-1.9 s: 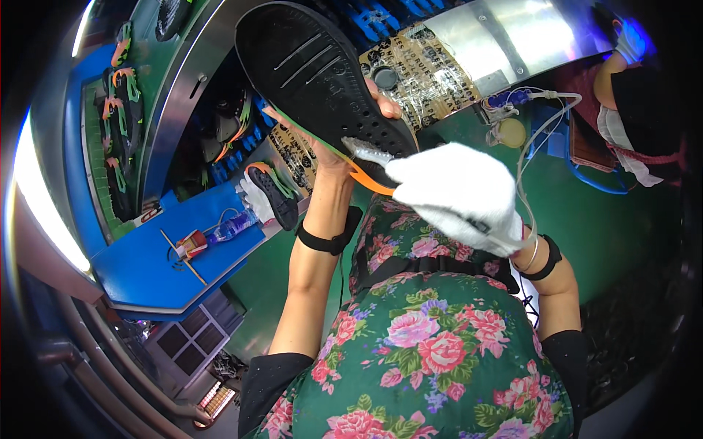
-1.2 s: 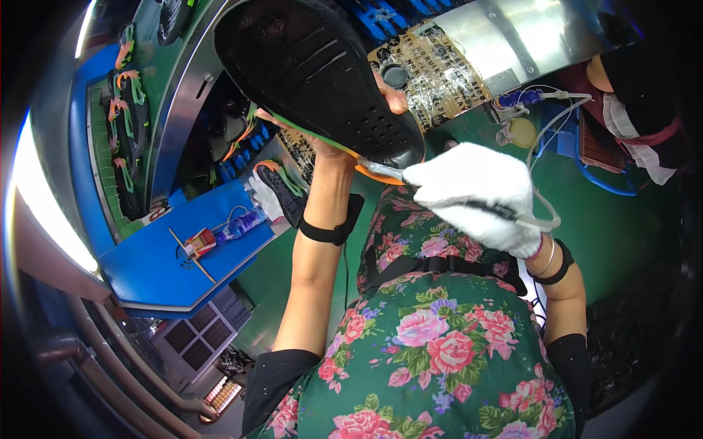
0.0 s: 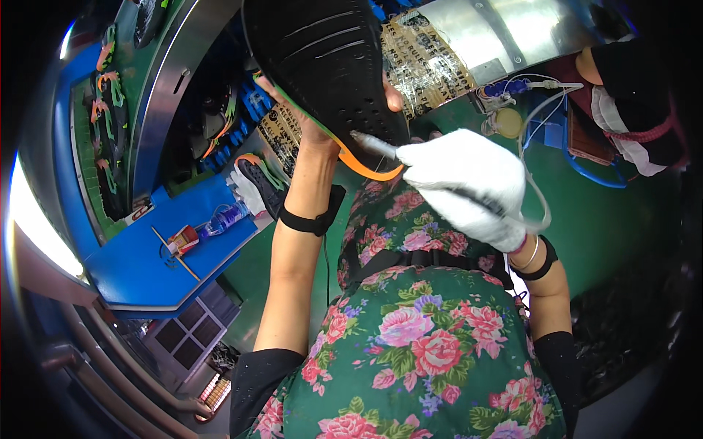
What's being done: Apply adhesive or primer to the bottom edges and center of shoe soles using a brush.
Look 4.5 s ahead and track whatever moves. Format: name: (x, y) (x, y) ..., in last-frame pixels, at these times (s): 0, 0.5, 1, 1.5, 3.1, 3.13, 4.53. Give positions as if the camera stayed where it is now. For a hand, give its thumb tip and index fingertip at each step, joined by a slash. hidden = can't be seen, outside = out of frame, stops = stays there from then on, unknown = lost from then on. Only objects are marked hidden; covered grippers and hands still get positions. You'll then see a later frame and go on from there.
glue brush with feed tube: (415, 165) (413, 194) (442, 132) (437, 131) (405, 135) (401, 138) (393, 220)
black sole with orange-green trim: (330, 77) (388, 96) (385, 103) (379, 110) (344, 86) (343, 84) (338, 97)
left hand: (245, 93)/(350, 35) (320, 61)/(407, 66) (344, 90)/(391, 86) (323, 118)/(373, 100) (308, 105)/(382, 67) (307, 105)/(386, 67) (296, 90)/(388, 69)
right hand: (419, 193)/(405, 178) (416, 220)/(394, 220) (442, 147)/(437, 130) (435, 152)/(424, 137) (412, 159)/(400, 149) (407, 169)/(395, 161) (405, 233)/(386, 227)

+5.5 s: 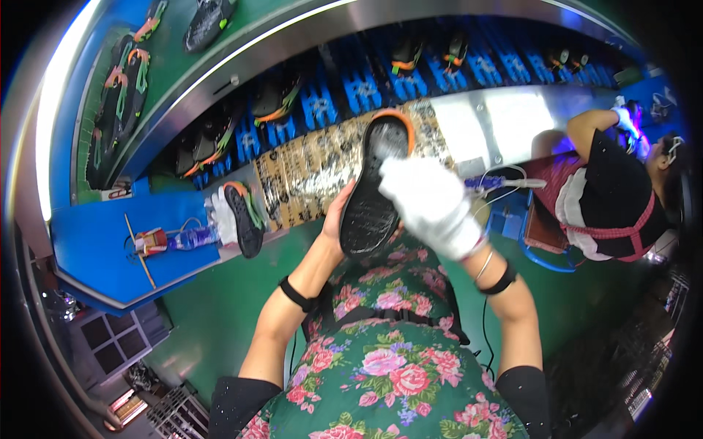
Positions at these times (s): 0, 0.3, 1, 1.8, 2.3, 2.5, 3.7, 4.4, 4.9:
glue brush with feed tube: (409, 187) (380, 226) (381, 218) (410, 193) (463, 177) (412, 200) (392, 199) (400, 208) (392, 233)
black sole with orange-green trim: (373, 187) (352, 157) (314, 173) (300, 197) stops
black sole with orange-green trim: hidden hidden outside outside (256, 88) (324, 209) (376, 203) (365, 195) (357, 176)
left hand: (346, 178)/(388, 181) (323, 155)/(374, 153) (294, 175)/(316, 171) outside (174, 103)/(169, 85) (278, 136)/(289, 136) (327, 185)/(390, 177) (312, 181)/(388, 173) (305, 163)/(386, 168)
right hand: (398, 197)/(384, 184) (381, 243)/(369, 237) (378, 224)/(371, 211) (409, 195)/(408, 185) (467, 187)/(472, 173) (424, 214)/(427, 201) (388, 227)/(374, 200) (397, 242)/(384, 220) (387, 252)/(375, 239)

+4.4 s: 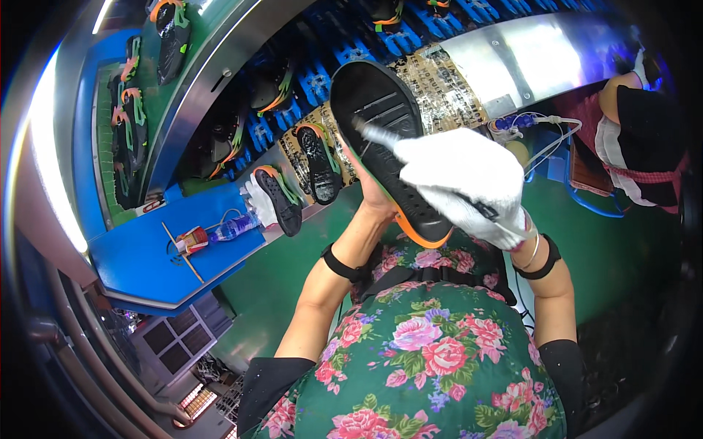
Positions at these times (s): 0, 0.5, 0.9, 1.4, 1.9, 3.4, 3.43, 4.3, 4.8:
glue brush with feed tube: (417, 157) (417, 187) (420, 178) (423, 194) (428, 187) (423, 197) (426, 197) (426, 230) (421, 209)
black sole with orange-green trim: (387, 151) (372, 133) (360, 125) (348, 119) (339, 116) (348, 102) (349, 102) (407, 117) (430, 149)
left hand: (331, 147)/(409, 124) (318, 131)/(402, 119) (295, 134)/(378, 99) (275, 137)/(362, 92) (289, 124)/(368, 104) (295, 112)/(383, 99) (295, 112)/(382, 98) (318, 78)/(415, 85) (413, 92)/(435, 127)
right hand: (421, 196)/(401, 173) (415, 208)/(397, 195) (423, 212)/(407, 192) (430, 212)/(416, 198) (435, 208)/(426, 194) (432, 224)/(424, 212) (434, 222)/(428, 209) (433, 245)/(420, 236) (430, 242)/(413, 237)

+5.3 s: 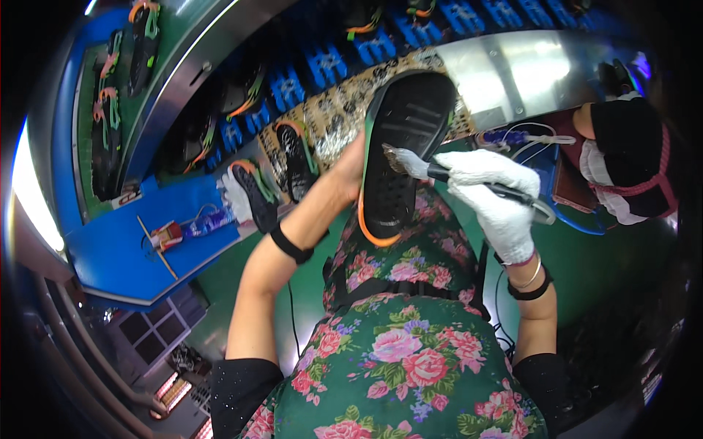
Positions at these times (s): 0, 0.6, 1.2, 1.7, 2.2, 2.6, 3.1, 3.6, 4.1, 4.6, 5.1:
glue brush with feed tube: (445, 176) (440, 183) (423, 181) (431, 175) (410, 196) (407, 224) (426, 197) (420, 238) (431, 209) (481, 109) (489, 174)
black sole with orange-green trim: (398, 151) (391, 143) (412, 147) (387, 135) (369, 104) (354, 106) (365, 97) (403, 111) (432, 113) (423, 147) (344, 125)
left hand: (366, 108)/(419, 125) (338, 146)/(401, 130) (374, 150)/(435, 145) (352, 138)/(418, 121) (327, 110)/(421, 91) (318, 101)/(406, 77) (320, 92)/(421, 84) (349, 100)/(431, 93) (374, 107)/(428, 110) (389, 131)/(442, 140) (306, 125)/(370, 109)
right hand: (451, 185)/(446, 168) (440, 207)/(430, 191) (421, 218)/(402, 201) (437, 207)/(431, 194) (414, 232)/(389, 211) (417, 246)/(408, 241) (423, 228)/(414, 222) (429, 262)/(416, 262) (435, 233)/(430, 227) (483, 135)/(466, 115) (512, 185)/(512, 162)

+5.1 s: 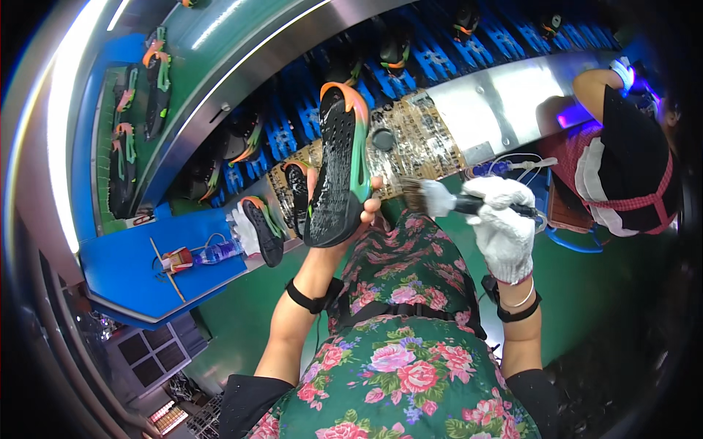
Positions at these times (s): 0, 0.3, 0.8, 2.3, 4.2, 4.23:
glue brush with feed tube: (461, 203) (456, 203) (442, 195) (428, 194) (441, 168) (443, 166)
black sole with orange-green trim: (338, 167) (305, 182) (327, 180) (329, 193) (310, 197) (310, 197)
black sole with orange-green trim: hidden hidden hidden hidden (229, 151) (248, 163)
left hand: (306, 167)/(360, 153) (287, 185)/(321, 182) (307, 187)/(336, 178) (331, 168)/(341, 143) (174, 143)/(158, 136) (193, 143)/(182, 133)
right hand: (483, 211)/(481, 190) (468, 207)/(467, 194) (451, 197)/(448, 183) (433, 195)/(429, 182) (446, 179)/(444, 166) (447, 180)/(446, 165)

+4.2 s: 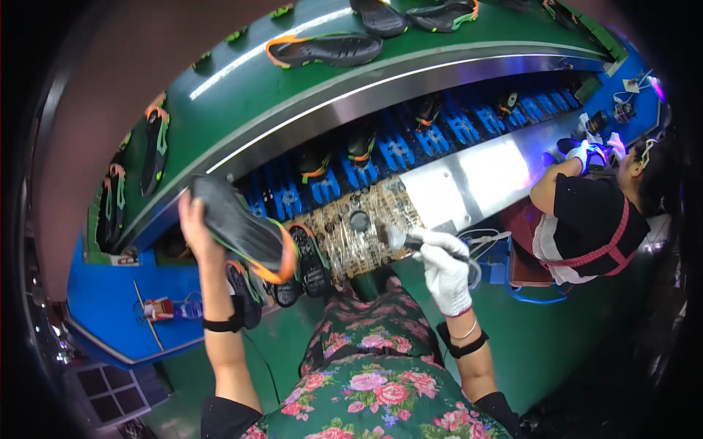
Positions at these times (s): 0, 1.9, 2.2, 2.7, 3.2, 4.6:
glue brush with feed tube: (417, 243) (357, 273) (355, 275) (353, 293) (361, 289) (366, 302)
black sole with orange-green trim: (244, 228) (346, 275) (338, 269) (336, 261) (326, 260) (312, 236)
left hand: (197, 199)/(186, 186) (308, 270)/(358, 249) (304, 268)/(356, 250) (291, 263)/(358, 252) (275, 258)/(352, 255) (252, 255)/(337, 236)
right hand: (420, 254)/(419, 242) (359, 308)/(344, 286) (358, 308)/(345, 295) (356, 315)/(342, 302) (362, 317)/(351, 307) (372, 324)/(362, 316)

